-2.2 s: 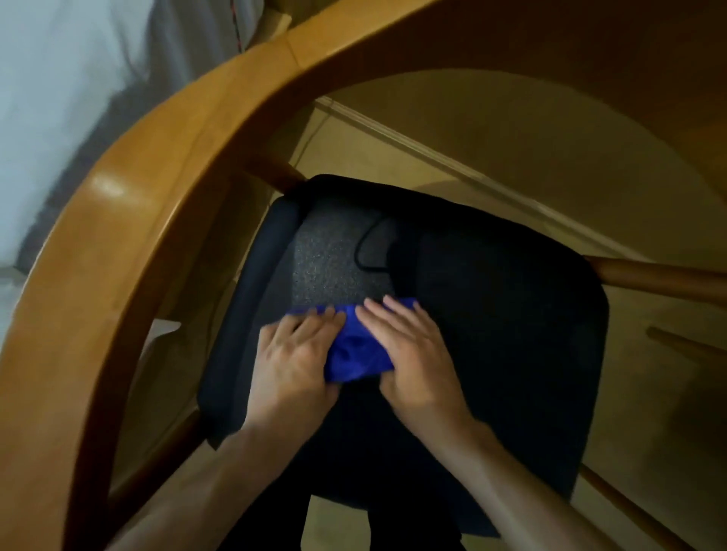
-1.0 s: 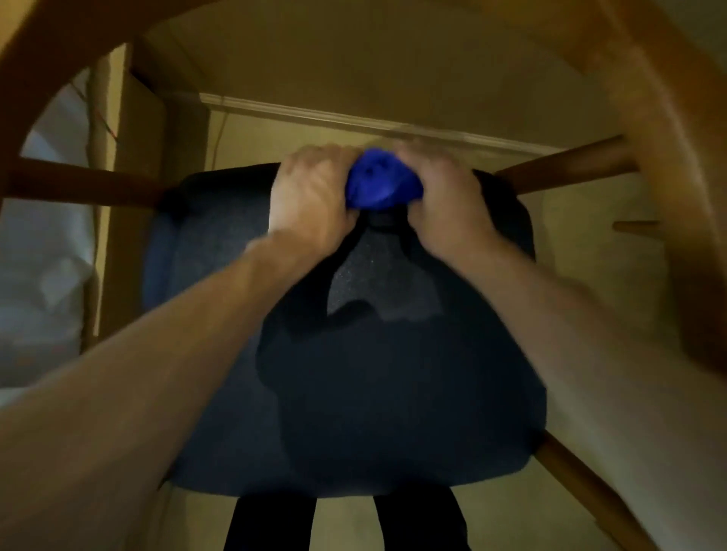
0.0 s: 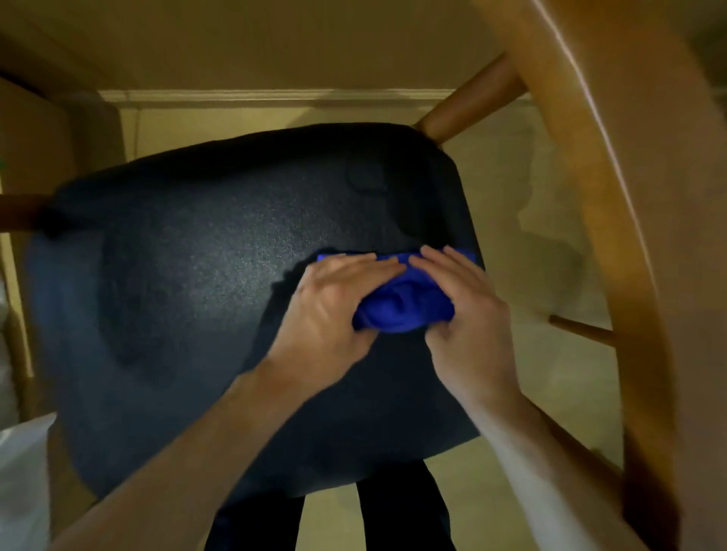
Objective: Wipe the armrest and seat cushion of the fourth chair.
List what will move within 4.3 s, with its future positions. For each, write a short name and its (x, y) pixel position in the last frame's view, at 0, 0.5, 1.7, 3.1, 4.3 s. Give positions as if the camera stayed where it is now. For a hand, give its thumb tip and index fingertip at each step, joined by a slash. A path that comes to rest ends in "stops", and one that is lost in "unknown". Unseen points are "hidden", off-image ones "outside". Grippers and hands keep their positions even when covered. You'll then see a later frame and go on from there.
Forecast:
blue towel: (401, 293) (426, 270) (434, 216) (5, 249) (179, 443)
left hand: (370, 326)/(394, 270) (390, 295)/(406, 241) (385, 227)/(411, 186) outside (200, 481)/(157, 461)
right hand: (440, 321)/(418, 259) (433, 286)/(443, 246) (451, 235)/(444, 202) (41, 243)/outside (213, 395)/(150, 404)

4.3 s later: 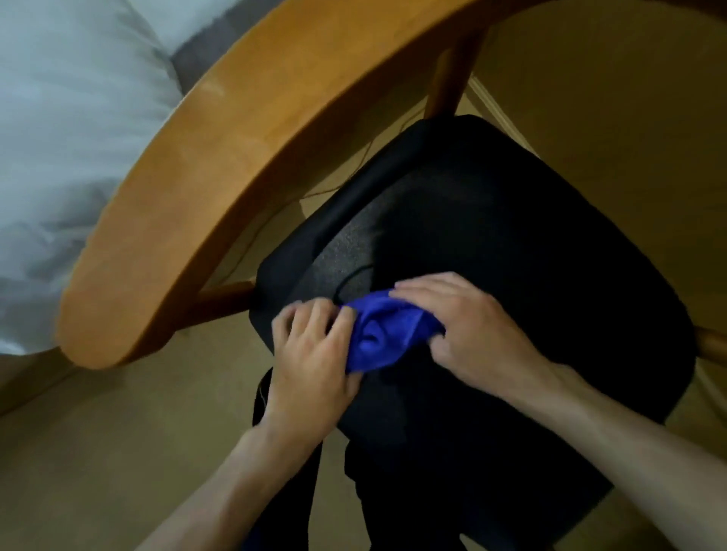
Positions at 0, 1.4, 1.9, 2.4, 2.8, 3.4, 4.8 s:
blue towel: (381, 328) (455, 380) (468, 356) (562, 499) (631, 486) (643, 529) (412, 450)
left hand: (359, 364)/(352, 321) (454, 440)/(429, 390) (448, 392)/(428, 364) (522, 537)/(547, 489) (616, 448)/(656, 456) (625, 482)/(691, 506) (400, 412)/(451, 449)
right hand: (442, 331)/(396, 287) (484, 357)/(449, 350) (521, 352)/(471, 329) (607, 516)/(593, 474) (611, 522)/(641, 495) outside (355, 464)/(433, 480)

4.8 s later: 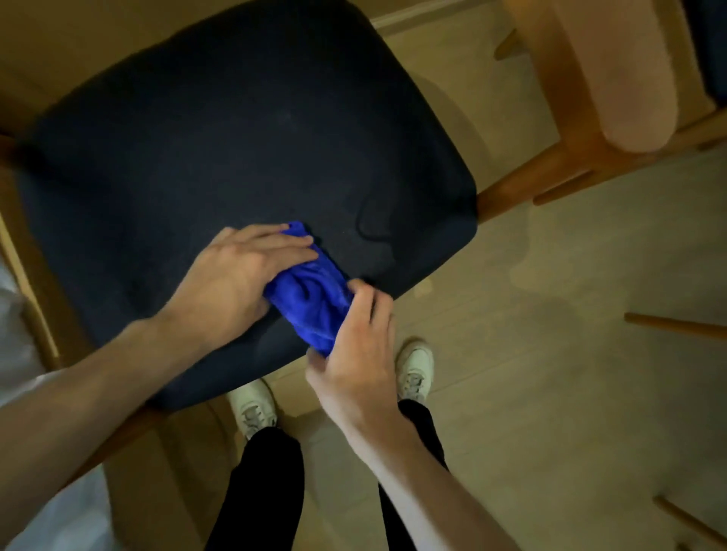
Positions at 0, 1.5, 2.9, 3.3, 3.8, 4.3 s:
blue towel: (309, 291) (357, 299) (188, 296) (287, 356) (200, 370) (151, 415)
left hand: (267, 292)/(316, 253) (323, 304)/(361, 272) (174, 344)/(131, 294) (313, 399)/(266, 366) (254, 403)/(206, 390) (200, 437)/(175, 431)
right hand: (312, 349)/(342, 279) (353, 355)/(368, 306) (240, 294)/(184, 266) (293, 324)/(260, 330) (192, 346)/(174, 362) (117, 401)/(107, 416)

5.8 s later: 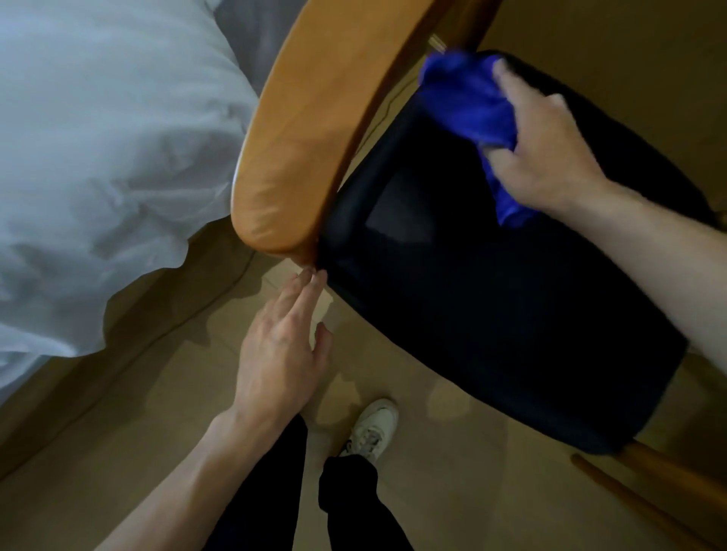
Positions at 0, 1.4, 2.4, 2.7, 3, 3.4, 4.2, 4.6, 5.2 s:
blue towel: (483, 116) (472, 75) (408, 221) (464, 111) (387, 313) (373, 247) (501, 249) (617, 48) (570, 130)
left hand: (322, 329)/(321, 269) (377, 292)/(368, 236) (382, 324)/(362, 243) (353, 348)/(346, 287) (335, 359)/(325, 302) (331, 344)/(312, 291) (450, 268)/(461, 236) (460, 248)/(477, 186) (407, 297)/(409, 243)
right hand: (493, 146)/(494, 74) (488, 80)/(462, 27) (431, 247)/(394, 186) (466, 139)/(469, 92) (405, 326)/(358, 298) (377, 266)/(333, 237) (516, 274)/(484, 224) (611, 76)/(609, 28) (592, 149)/(572, 90)

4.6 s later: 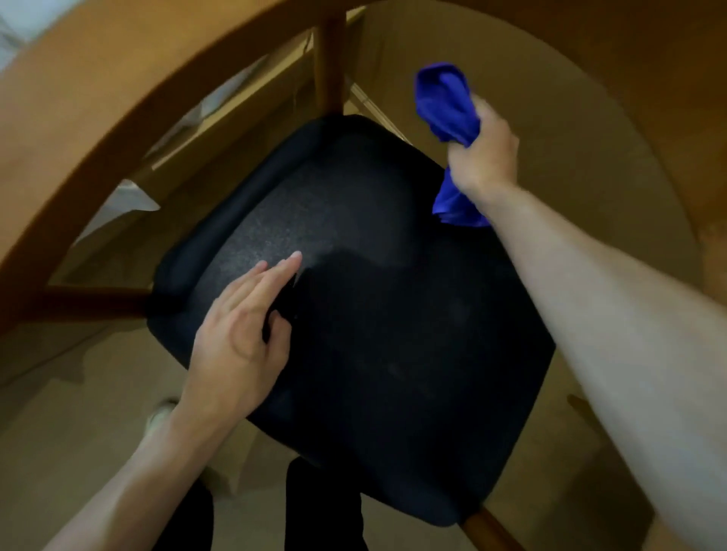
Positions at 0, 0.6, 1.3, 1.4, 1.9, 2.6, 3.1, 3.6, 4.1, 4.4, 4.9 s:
blue towel: (457, 131) (408, 202) (328, 339) (408, 262) (388, 352) (454, 331) (427, 392) (463, 205) (546, 290) (453, 431) (486, 477)
left hand: (275, 317)/(290, 256) (219, 366)/(223, 309) (150, 485)/(156, 417) (152, 490)/(161, 423) (249, 440)/(272, 379) (326, 391)/(355, 342) (381, 375)/(410, 327) (369, 319)/(383, 270) (362, 360)/(382, 311) (344, 440)/(376, 392) (248, 528)/(285, 473)
right hand: (452, 155)/(451, 112) (426, 224)/(408, 166) (358, 359)/(331, 303) (418, 289)/(416, 238) (408, 384)/(404, 314) (481, 368)/(485, 303) (430, 417)/(438, 352) (461, 228)/(467, 179) (559, 319)/(564, 272) (452, 478)/(457, 414) (468, 519)/(514, 481)

